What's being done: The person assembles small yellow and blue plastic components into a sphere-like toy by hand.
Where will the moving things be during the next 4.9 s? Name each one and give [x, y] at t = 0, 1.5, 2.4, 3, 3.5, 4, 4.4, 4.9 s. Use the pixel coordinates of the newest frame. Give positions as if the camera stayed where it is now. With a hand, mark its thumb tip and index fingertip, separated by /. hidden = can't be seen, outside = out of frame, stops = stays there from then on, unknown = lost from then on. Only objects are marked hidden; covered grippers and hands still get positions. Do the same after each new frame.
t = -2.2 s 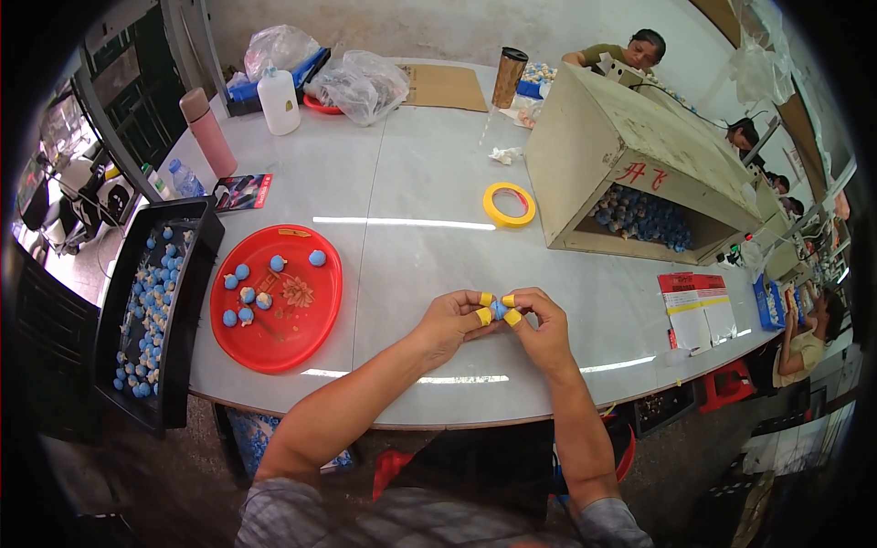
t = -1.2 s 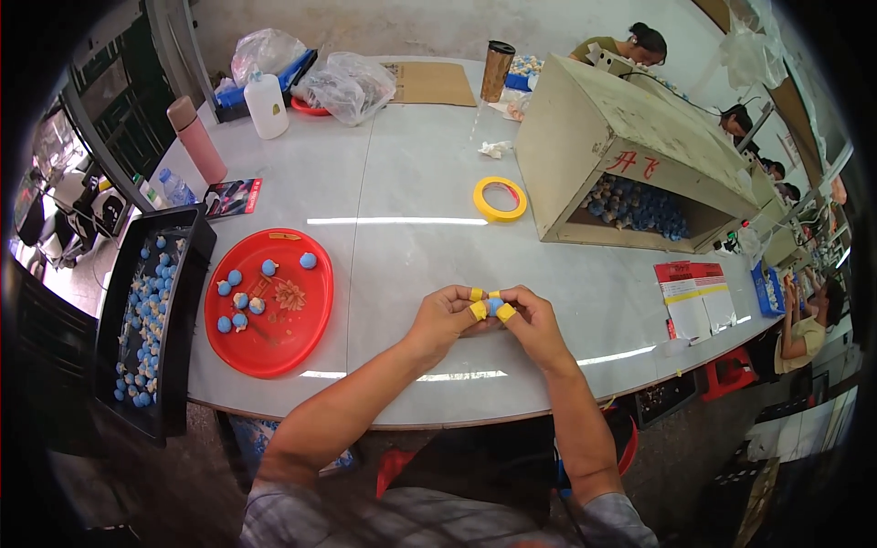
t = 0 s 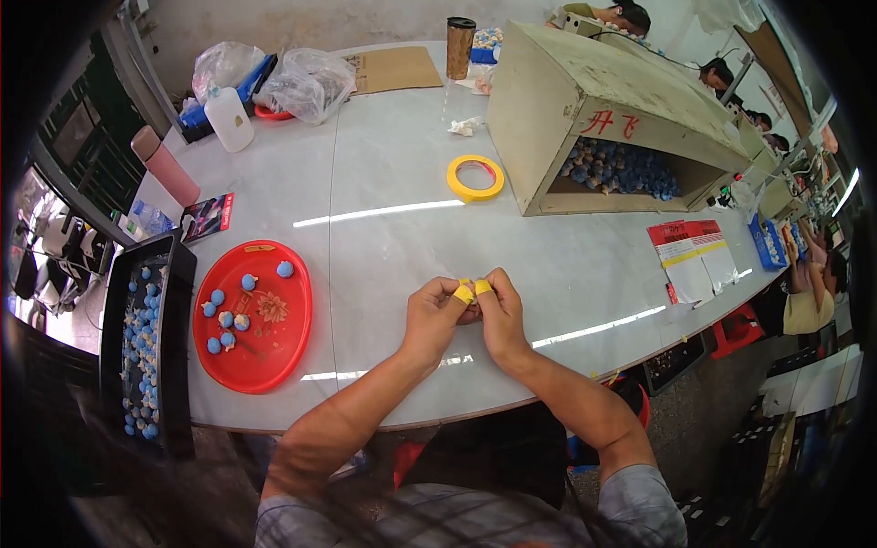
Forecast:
left hand: [468, 284]/[472, 289] [471, 287]/[474, 292] [469, 288]/[471, 292] [458, 287]/[457, 276] [456, 291]/[456, 282] [454, 296]/[455, 285] stops
right hand: [481, 284]/[484, 297] [483, 287]/[489, 301] [483, 286]/[484, 298] [479, 287]/[475, 280] [474, 294]/[469, 285] stops

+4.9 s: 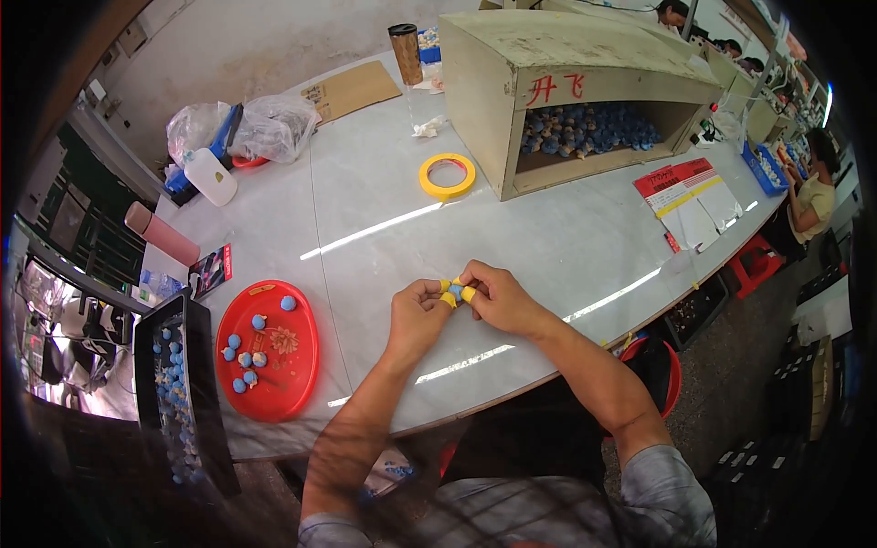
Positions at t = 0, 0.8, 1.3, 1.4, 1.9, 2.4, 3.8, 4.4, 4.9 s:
blue and white round toy figure: [455, 290] [457, 291] [441, 289] [438, 283] [381, 288] hidden [275, 353] stops
blue and white round toy figure: hidden hidden hidden hidden hidden [556, 173] [482, 310] [486, 320] [484, 319]
small white glue bottle: hidden hidden hidden hidden hidden hidden [580, 276] [530, 328] [522, 335]
left hand: [452, 295]/[448, 288] [450, 297]/[451, 288] [450, 295]/[439, 281] [449, 290]/[441, 277] [381, 291]/[368, 272] [271, 343]/[247, 324] [481, 316]/[486, 298] [483, 326]/[489, 310] [484, 323]/[490, 312]
right hand: [475, 294]/[465, 286] [474, 294]/[465, 289] [460, 286]/[450, 280] [471, 270]/[463, 264] [567, 164]/[569, 153] [555, 181]/[564, 165] [569, 285]/[579, 264] [514, 329]/[522, 314] [509, 333]/[515, 320]

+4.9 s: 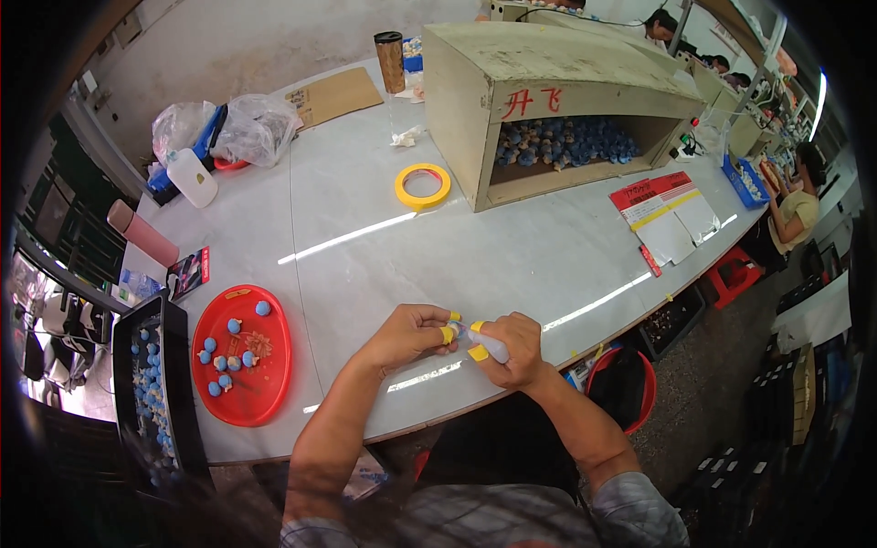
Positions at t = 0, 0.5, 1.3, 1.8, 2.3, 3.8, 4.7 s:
blue and white round toy figure: [454, 329] [450, 325] [450, 326] [451, 326] hidden [434, 309] [427, 305]
small white glue bottle: [491, 345] [485, 350] [484, 350] [483, 348] [487, 352] [662, 274] hidden
right hand: [477, 344]/[483, 330] [472, 348]/[480, 333] [471, 346]/[479, 331] [470, 345]/[479, 334] [473, 347]/[481, 334] [652, 276]/[664, 274] [606, 228]/[609, 218]

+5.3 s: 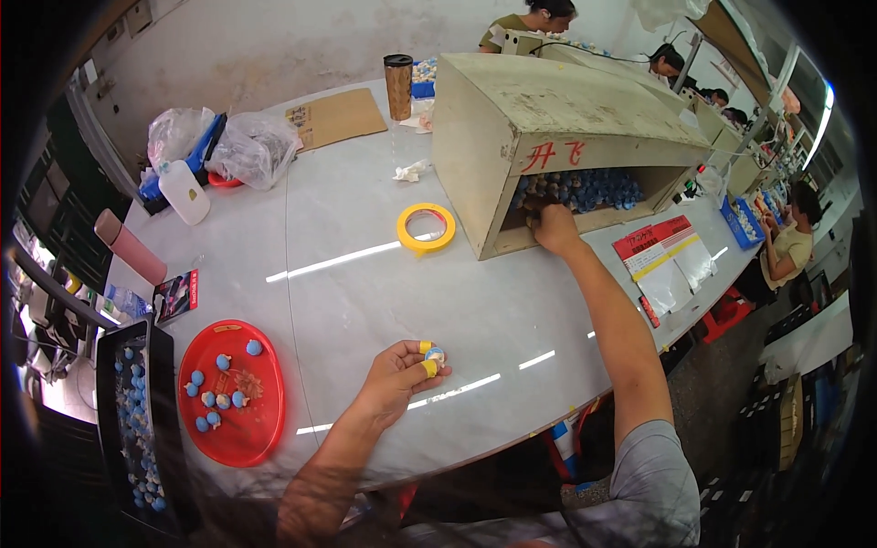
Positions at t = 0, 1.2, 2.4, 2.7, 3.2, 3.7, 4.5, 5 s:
blue and white round toy figure: [434, 358] [440, 351] [445, 338] [445, 340] [447, 345] stops
blue plastic toy cap: hidden [565, 254] [452, 330] [451, 337] [450, 343] stops
left hand: [436, 361]/[435, 348] [440, 354]/[438, 341] [433, 341]/[438, 332] [435, 346]/[440, 332] [441, 350]/[444, 335] stops
right hand: [538, 220]/[530, 203] [561, 260]/[561, 247] [459, 334]/[451, 318] [460, 343]/[453, 322] [464, 350]/[453, 333] [466, 352]/[452, 333] [467, 349]/[458, 331] [462, 345]/[454, 330]

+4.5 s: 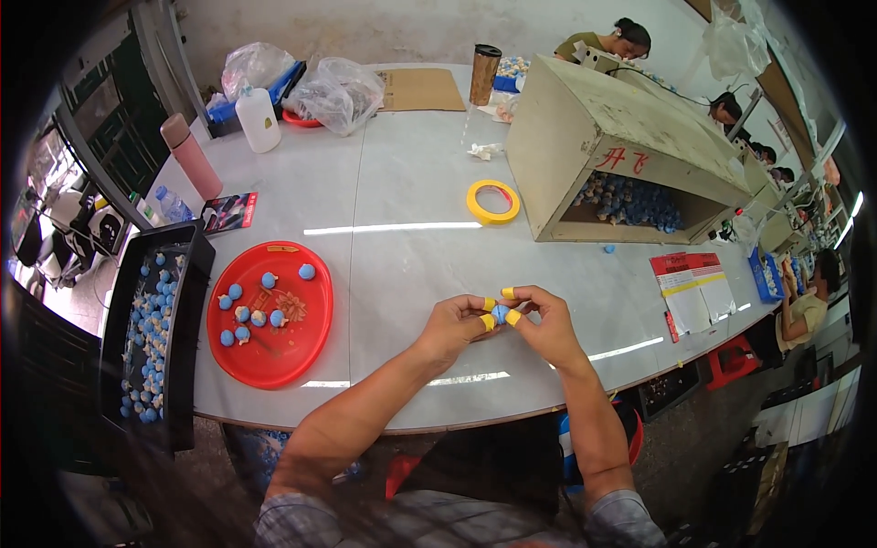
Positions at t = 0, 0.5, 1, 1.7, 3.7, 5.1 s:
left hand: [494, 317]/[497, 307] [492, 311]/[496, 303] [480, 303]/[489, 304] [477, 305]/[483, 306] [478, 307]/[485, 309] [481, 321]/[479, 310]
right hand: [512, 315]/[508, 296] [508, 310]/[503, 295] [495, 305]/[497, 311] [488, 299]/[493, 312] [493, 302]/[495, 315] [499, 318]/[494, 315]

